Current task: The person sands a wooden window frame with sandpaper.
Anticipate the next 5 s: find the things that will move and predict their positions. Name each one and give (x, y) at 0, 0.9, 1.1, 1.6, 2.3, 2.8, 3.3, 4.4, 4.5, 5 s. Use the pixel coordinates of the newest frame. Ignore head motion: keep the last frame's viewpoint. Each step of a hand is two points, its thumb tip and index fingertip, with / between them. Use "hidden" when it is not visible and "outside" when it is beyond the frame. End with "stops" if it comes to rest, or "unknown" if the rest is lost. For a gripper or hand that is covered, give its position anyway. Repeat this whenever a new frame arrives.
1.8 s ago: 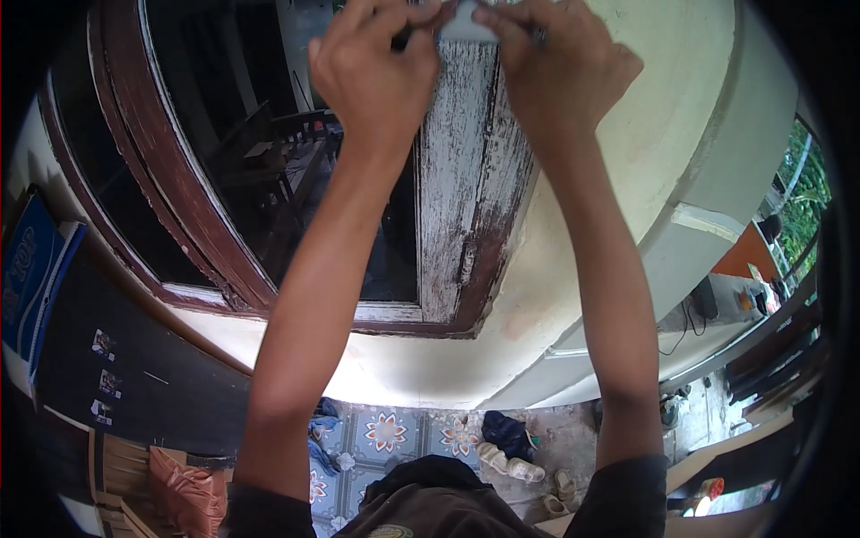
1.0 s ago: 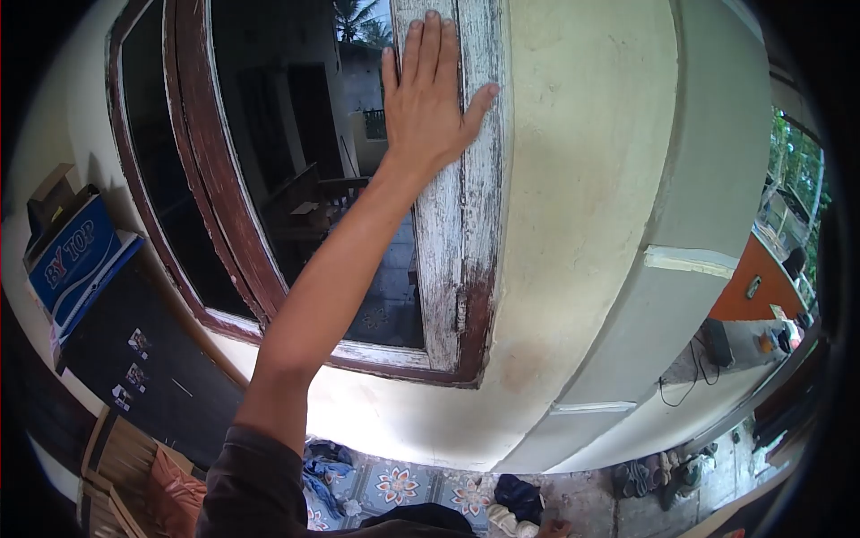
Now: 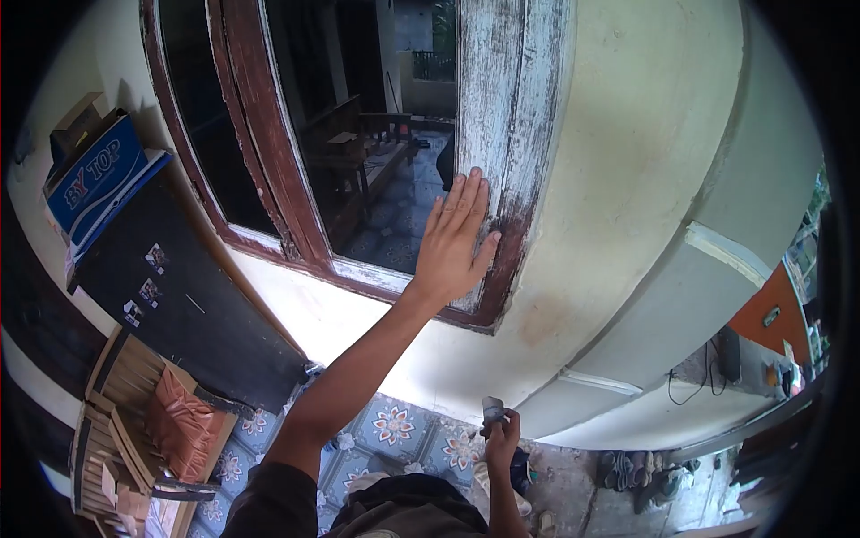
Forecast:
folded piece of brown sandpaper with gray backing: (493, 413) (363, 440) (355, 432) (419, 385) (511, 251) (518, 274) (538, 230) (533, 237) (513, 268) (510, 271)
left hand: (493, 234)/(480, 182) (341, 388)/(363, 387) (358, 411)/(375, 416) (424, 359)/(428, 362) (418, 234)/(414, 214) (417, 250)/(418, 232) (389, 304)/(385, 288) (397, 313)/(401, 315) (396, 315)/(400, 323) (396, 297)/(397, 310)
right hand: (495, 423)/(501, 411) (366, 442)/(360, 414) (359, 432)/(342, 421) (427, 389)/(412, 378) (491, 259)/(509, 242) (498, 283)/(508, 262) (505, 260)/(511, 241) (513, 274)/(513, 247) (504, 286)/(507, 264) (502, 288)/(506, 265)

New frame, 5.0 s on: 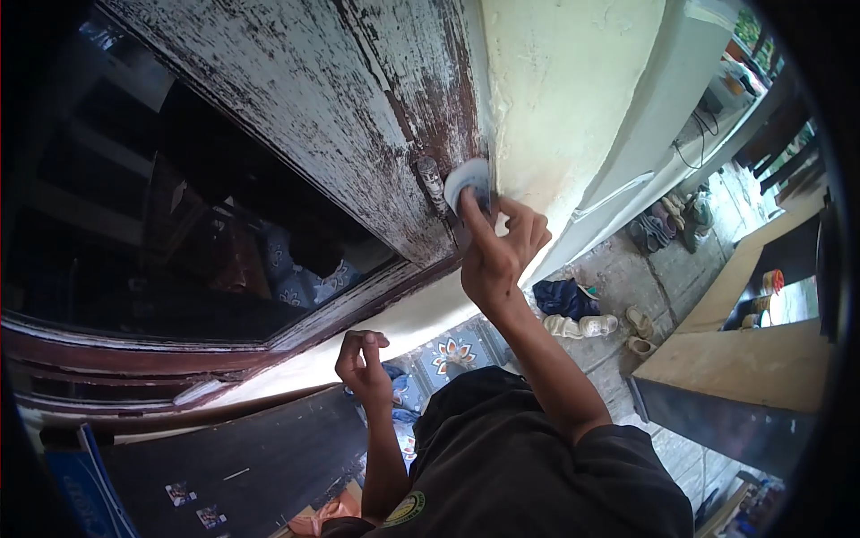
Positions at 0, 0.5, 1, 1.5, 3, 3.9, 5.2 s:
folded piece of brown sandpaper with gray backing: (469, 187) (464, 98) (458, 124) (472, 152) (473, 199) (413, 121) (467, 166)
left hand: (367, 333)/(380, 341) (321, 328)/(338, 310) (348, 251)/(332, 234) (339, 256)/(336, 239) (347, 247)/(341, 242) (343, 245)/(338, 246) (356, 239)/(350, 241)
right hand: (475, 214)/(460, 186) (482, 165)/(450, 122) (477, 177)/(447, 138) (471, 192)/(450, 151) (472, 216)/(452, 193) (457, 161)/(429, 130) (471, 203)/(454, 161)

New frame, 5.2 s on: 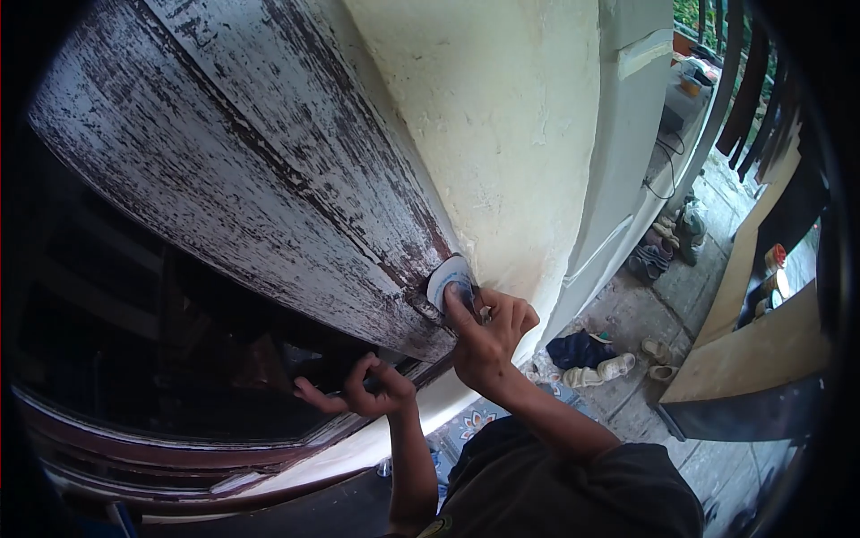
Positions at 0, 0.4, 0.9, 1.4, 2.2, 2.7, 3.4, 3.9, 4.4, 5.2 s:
folded piece of brown sandpaper with gray backing: (451, 284) (464, 309) (500, 357) (500, 368) (477, 392) (457, 309) (455, 311) (469, 331) (473, 320) (467, 314)
left hand: (372, 356)/(367, 357) (370, 360)/(363, 356) (446, 394)/(426, 366) (495, 373)/(488, 358) (465, 395)/(443, 365) (398, 385)/(392, 374) (405, 398)/(401, 382) (413, 394)/(406, 372) (415, 385)/(405, 360) (415, 382)/(406, 362)
right hand: (461, 312)/(440, 284) (481, 339)/(460, 315) (531, 365)/(505, 364) (505, 382)/(498, 355) (477, 406)/(466, 380) (450, 334)/(457, 309) (457, 331)/(453, 313) (465, 335)/(462, 322) (462, 332)/(463, 317) (453, 333)/(460, 316)

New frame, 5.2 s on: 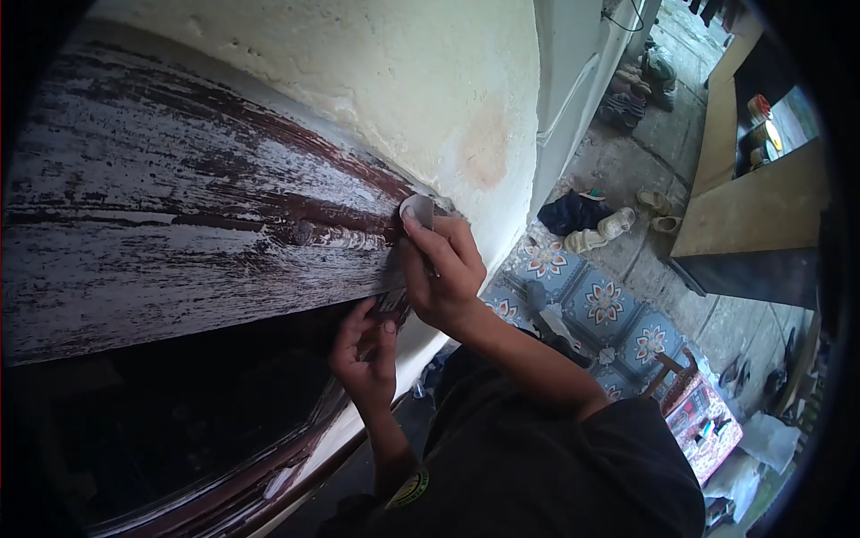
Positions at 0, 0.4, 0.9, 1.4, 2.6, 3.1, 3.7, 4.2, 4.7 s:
folded piece of brown sandpaper with gray backing: (419, 215) (413, 231) (387, 216) (299, 200) (426, 222) (436, 228) (424, 223) (446, 321) (463, 308)
left hand: (388, 323)/(369, 300) (391, 322)/(372, 298) (393, 325)/(370, 297) (394, 322)/(373, 296) (392, 325)/(374, 296) (392, 330)/(370, 297) (391, 322)/(370, 296) (433, 330)/(432, 308) (463, 313)/(438, 290)
right hand: (411, 246)/(410, 222) (422, 249)/(402, 234) (398, 237)/(368, 222) (371, 228)/(301, 211) (426, 235)/(405, 220) (442, 249)/(427, 232) (423, 246)/(408, 219) (455, 313)/(439, 311) (479, 332)/(477, 296)

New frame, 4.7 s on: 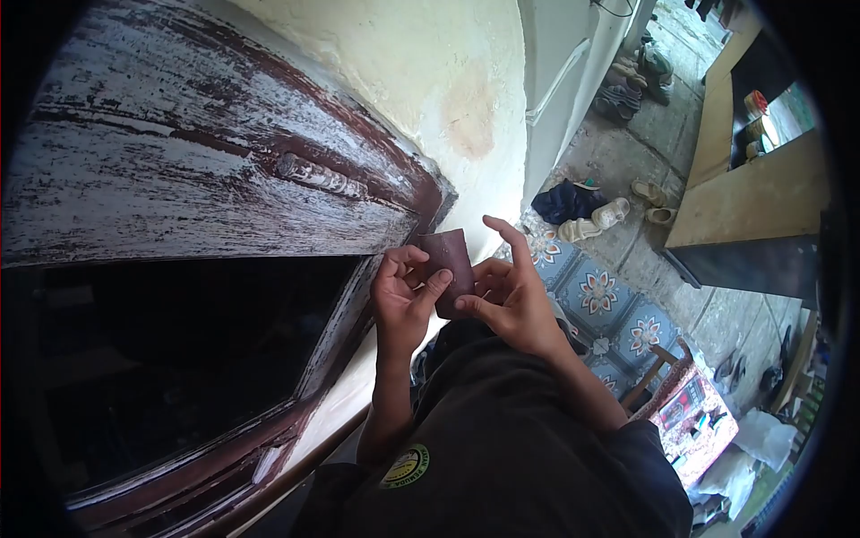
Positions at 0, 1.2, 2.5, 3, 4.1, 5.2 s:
folded piece of brown sandpaper with gray backing: (449, 270) (463, 262) (435, 245) (449, 246) (391, 168) (332, 136)
left hand: (449, 276)/(423, 252) (457, 262)/(445, 238) (421, 246)/(417, 233) (391, 291)/(390, 278) (280, 411)/(283, 382) (314, 324)/(290, 290)
right hand: (465, 294)/(462, 258) (475, 267)/(469, 254) (425, 277)/(437, 244) (435, 256)/(434, 242) (376, 164)/(389, 147) (352, 135)/(347, 106)

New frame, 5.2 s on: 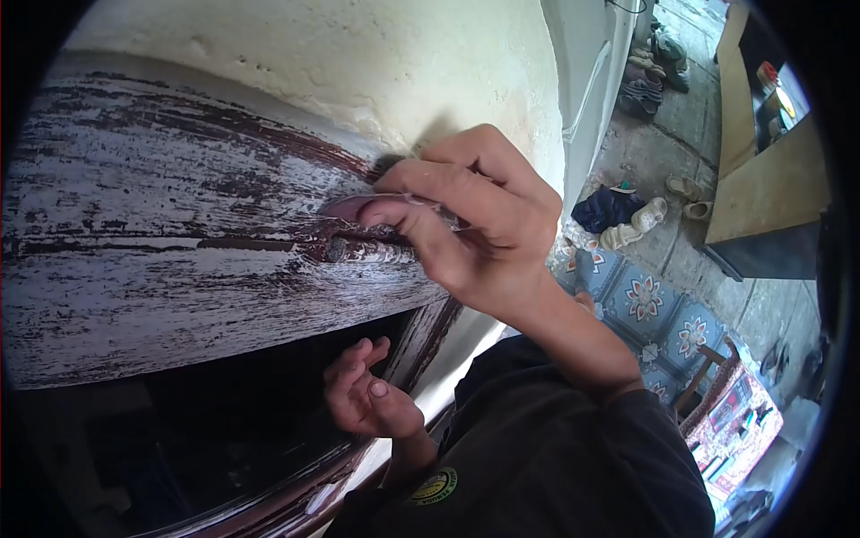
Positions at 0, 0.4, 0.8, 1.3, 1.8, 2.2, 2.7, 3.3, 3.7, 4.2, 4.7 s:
folded piece of brown sandpaper with gray backing: (380, 210) (466, 230) (422, 235) (397, 232) (468, 254) (474, 254) (475, 246) (460, 226) (479, 240) (487, 216) (483, 241)
right hand: (400, 203)/(393, 178) (478, 248)/(465, 214) (430, 254)/(419, 218) (423, 251)/(411, 215) (471, 267)/(458, 243) (477, 266)/(471, 244) (460, 246)/(460, 250) (463, 232)/(473, 235) (471, 238)/(485, 234) (479, 221)/(498, 228) (475, 229)/(498, 237)

